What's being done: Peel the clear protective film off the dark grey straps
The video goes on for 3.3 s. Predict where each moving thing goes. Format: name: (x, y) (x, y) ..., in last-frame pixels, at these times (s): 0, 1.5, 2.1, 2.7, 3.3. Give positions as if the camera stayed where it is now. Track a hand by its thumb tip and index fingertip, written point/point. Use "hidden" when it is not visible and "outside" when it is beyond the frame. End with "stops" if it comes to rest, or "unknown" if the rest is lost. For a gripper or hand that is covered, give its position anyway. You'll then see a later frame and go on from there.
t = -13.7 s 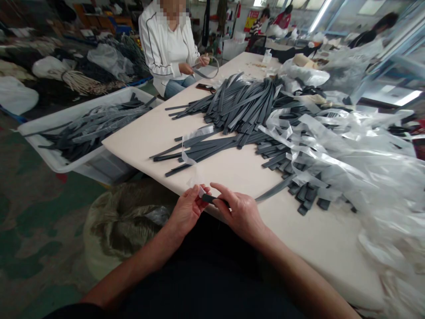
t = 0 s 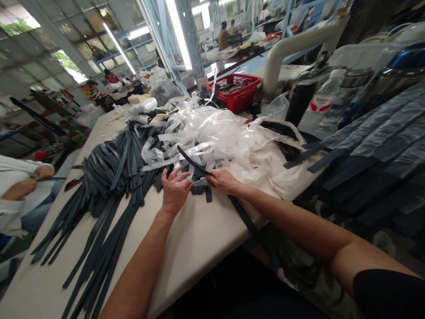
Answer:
dark grey strap: (238, 206) (170, 264) (177, 237) (187, 277) (202, 295)
clear plastic film sleeve: hidden (149, 230) (158, 233) (157, 223) (156, 225)
left hand: (192, 182)/(192, 186) (171, 313)/(179, 309) (184, 287)/(190, 288) (149, 250)/(154, 254) (152, 281)/(156, 275)
right hand: (207, 178)/(208, 185) (153, 296)/(171, 295) (169, 263)/(169, 262) (189, 290)/(196, 310) (213, 306)/(220, 314)

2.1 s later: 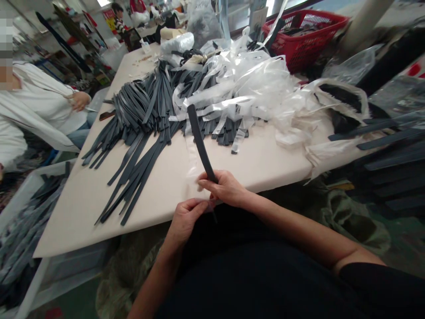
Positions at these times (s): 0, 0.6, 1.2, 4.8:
dark grey strap: (207, 167) (210, 197) (220, 211) (260, 228)
clear plastic film sleeve: (192, 159) (191, 152) (189, 154) (237, 227)
left hand: (208, 201)/(210, 205) (182, 170)/(186, 174) (184, 190)/(185, 189) (214, 202)/(211, 188)
right hand: (199, 182)/(197, 183) (211, 204)/(214, 217) (228, 219)/(230, 227) (347, 205)/(330, 196)

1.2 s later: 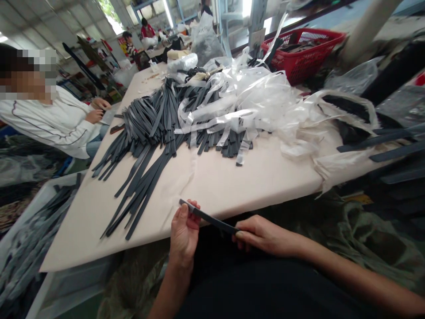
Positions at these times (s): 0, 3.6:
dark grey strap: (226, 228) (268, 249)
clear plastic film sleeve: (193, 168) (244, 246)
left hand: (188, 205)/(189, 204) (219, 218)/(215, 202)
right hand: (234, 237)/(236, 246) (363, 226)/(343, 216)

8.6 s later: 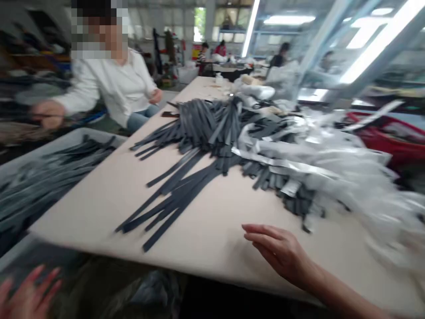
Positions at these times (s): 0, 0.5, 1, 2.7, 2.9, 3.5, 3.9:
clear plastic film sleeve: (312, 213) (312, 213) (317, 208) (171, 190) (186, 205) (186, 209) (181, 205)
right hand: (257, 243)/(245, 239) (346, 242)/(333, 231) (316, 231)/(312, 234) (313, 248)/(297, 240) (267, 233)/(251, 242) (315, 228)/(304, 221) (312, 222)/(300, 220)

